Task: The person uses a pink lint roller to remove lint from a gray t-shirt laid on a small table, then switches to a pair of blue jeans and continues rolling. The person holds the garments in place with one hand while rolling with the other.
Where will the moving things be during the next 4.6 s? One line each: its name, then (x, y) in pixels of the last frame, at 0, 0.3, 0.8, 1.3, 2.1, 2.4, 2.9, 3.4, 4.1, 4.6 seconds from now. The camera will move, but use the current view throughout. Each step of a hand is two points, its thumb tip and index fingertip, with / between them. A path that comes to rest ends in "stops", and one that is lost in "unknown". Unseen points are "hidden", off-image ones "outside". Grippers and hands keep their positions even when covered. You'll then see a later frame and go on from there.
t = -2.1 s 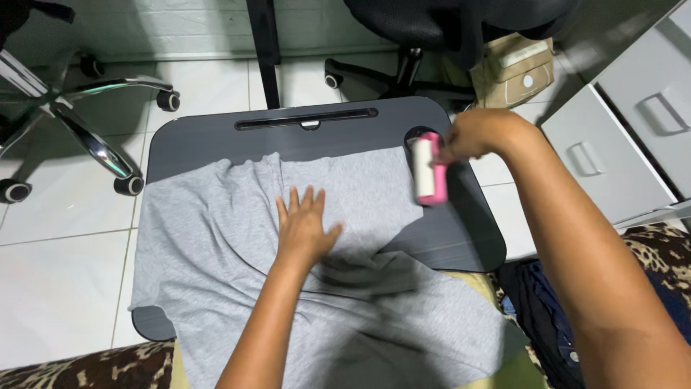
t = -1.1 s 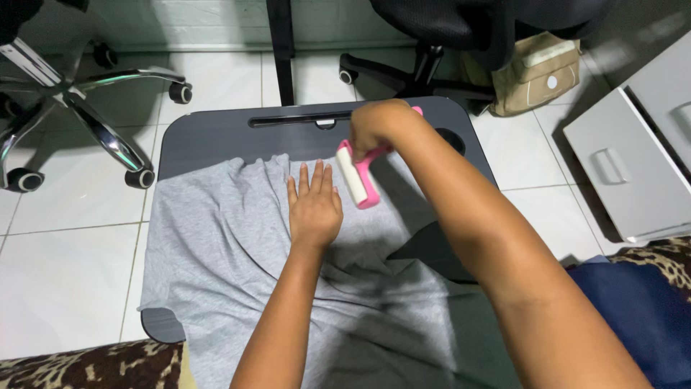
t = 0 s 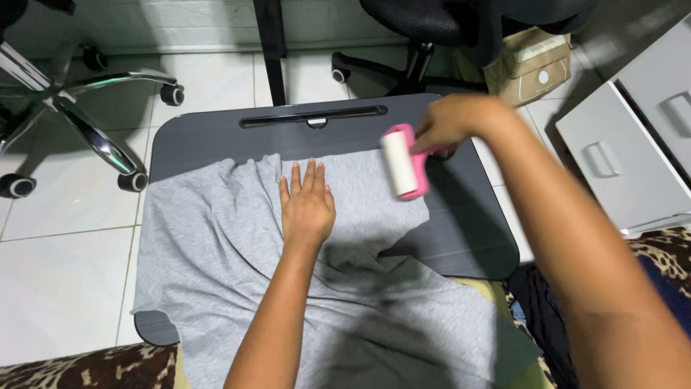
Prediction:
pink lint roller: (408, 160) (368, 169) (348, 172) (356, 170) (367, 196) (365, 201) (383, 197) (411, 170) (404, 160) (368, 208)
right hand: (412, 153)/(421, 144) (371, 164)/(382, 162) (358, 159)/(371, 150) (364, 160)/(368, 161) (380, 196)/(378, 179) (376, 193)/(380, 184) (392, 192)/(401, 187) (419, 166)/(426, 149) (409, 150)/(413, 148) (383, 200)/(385, 192)

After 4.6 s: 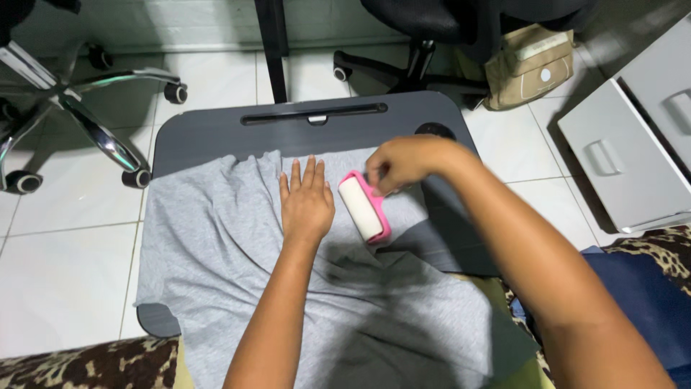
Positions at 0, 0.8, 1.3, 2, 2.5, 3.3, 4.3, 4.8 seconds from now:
pink lint roller: (368, 205) (378, 189) (510, 146) (356, 191) (298, 207) (218, 192) (264, 200) (202, 209)
gray t-shirt: (314, 274) (320, 282) (365, 256) (358, 248) stops
left hand: (327, 185)/(319, 161) (213, 245)/(186, 218) (312, 257)/(286, 217) (187, 231)/(157, 218) (188, 232)/(176, 231) (187, 237)/(185, 239) (195, 238)/(188, 239) (192, 240)/(184, 236)
right hand: (383, 197)/(385, 189) (392, 205)/(402, 194) (531, 170)/(536, 165) (383, 215)/(384, 199) (324, 227)/(315, 200) (242, 207)/(233, 185) (296, 206)/(281, 187) (238, 208)/(213, 196)

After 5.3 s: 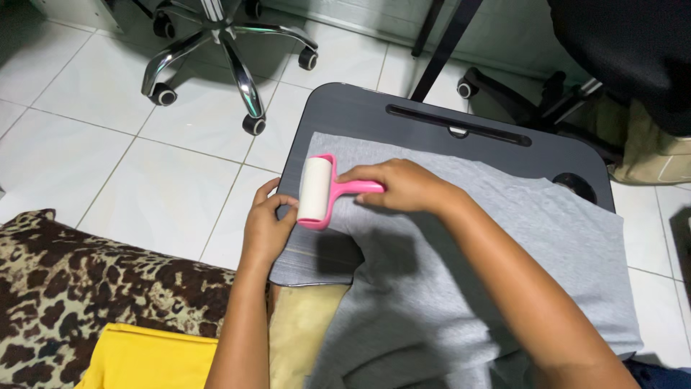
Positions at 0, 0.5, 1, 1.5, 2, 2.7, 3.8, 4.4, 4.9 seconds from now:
pink lint roller: (325, 191) (382, 207) (395, 193) (341, 177) (371, 184) (520, 228) (327, 157) (329, 157) (436, 173)
left hand: (297, 207)/(296, 204) (298, 210)/(291, 200) (305, 200)/(300, 177) (305, 201)/(304, 177) (302, 200)/(299, 176) (302, 200)/(301, 177) (300, 191)/(303, 166) stops
right hand: (359, 205)/(338, 181) (414, 229)/(398, 201) (424, 197)/(406, 179) (362, 181)/(347, 167) (399, 189)/(382, 173) (529, 226)/(520, 214) (353, 157)/(336, 144) (352, 159)/(337, 144) (464, 177)/(445, 165)

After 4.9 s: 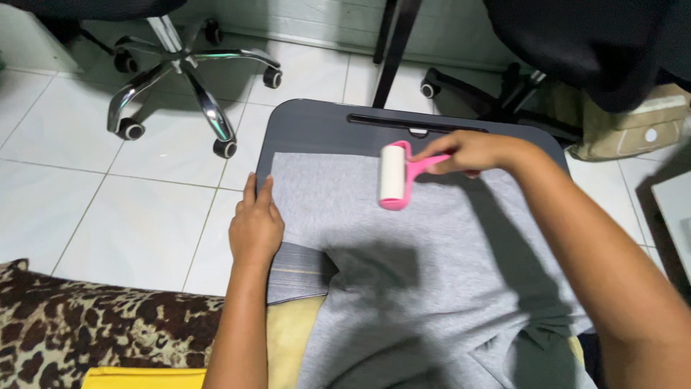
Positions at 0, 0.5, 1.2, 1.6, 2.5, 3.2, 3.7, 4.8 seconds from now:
pink lint roller: (402, 173) (520, 203) (439, 243) (378, 222) (366, 223) (421, 239) (357, 224) (338, 223)
left hand: (270, 201)/(269, 179) (268, 204)/(267, 182) (312, 184)/(302, 160) stops
right hand: (428, 173)/(409, 164) (542, 204)/(522, 190) (480, 253)/(463, 235) (417, 234)/(399, 216) (399, 232)/(381, 214) (460, 250)/(439, 232) (389, 234)/(371, 216) (371, 234)/(354, 217)

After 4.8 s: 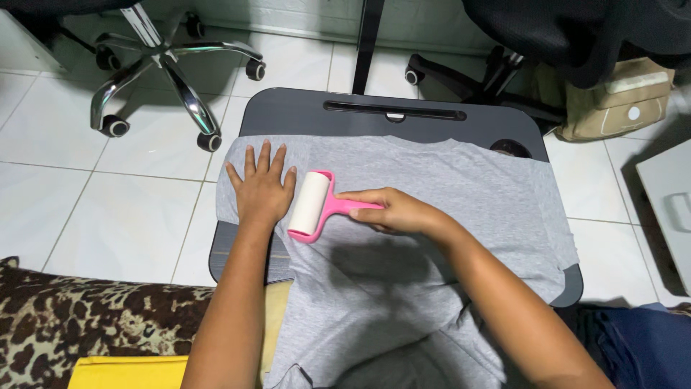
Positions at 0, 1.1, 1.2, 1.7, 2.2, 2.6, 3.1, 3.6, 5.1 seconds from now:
pink lint roller: (320, 205) (422, 184) (406, 183) (352, 173) (331, 173) (371, 178) (394, 182) (460, 192) (501, 193)
right hand: (352, 215)/(336, 199) (462, 186)/(443, 178) (442, 180)/(424, 172) (378, 166)/(363, 162) (360, 170)/(339, 163) (403, 175)/(385, 168) (424, 178)/(405, 173) (496, 187)/(477, 179) (536, 189)/(524, 186)

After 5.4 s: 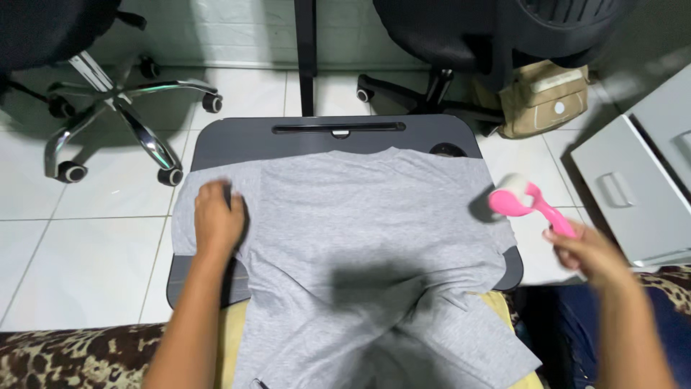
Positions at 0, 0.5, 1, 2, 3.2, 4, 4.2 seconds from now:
pink lint roller: (526, 202) (481, 224) (508, 136) (491, 200) (273, 174) (395, 177) (558, 210)
gray t-shirt: (351, 268) (347, 272) (340, 275) (336, 211) outside outside hidden
left hand: (239, 191)/(227, 177) (256, 266)/(247, 272) (185, 233)/(197, 231) (220, 289)/(222, 297) outside (143, 291)/(107, 272) (306, 238)/(292, 205)
right hand: (543, 233)/(545, 232) (473, 267)/(483, 266) (478, 209)/(493, 196) (466, 250)/(471, 241) (290, 227)/(291, 220) (395, 225)/(404, 220) (541, 245)/(537, 241)

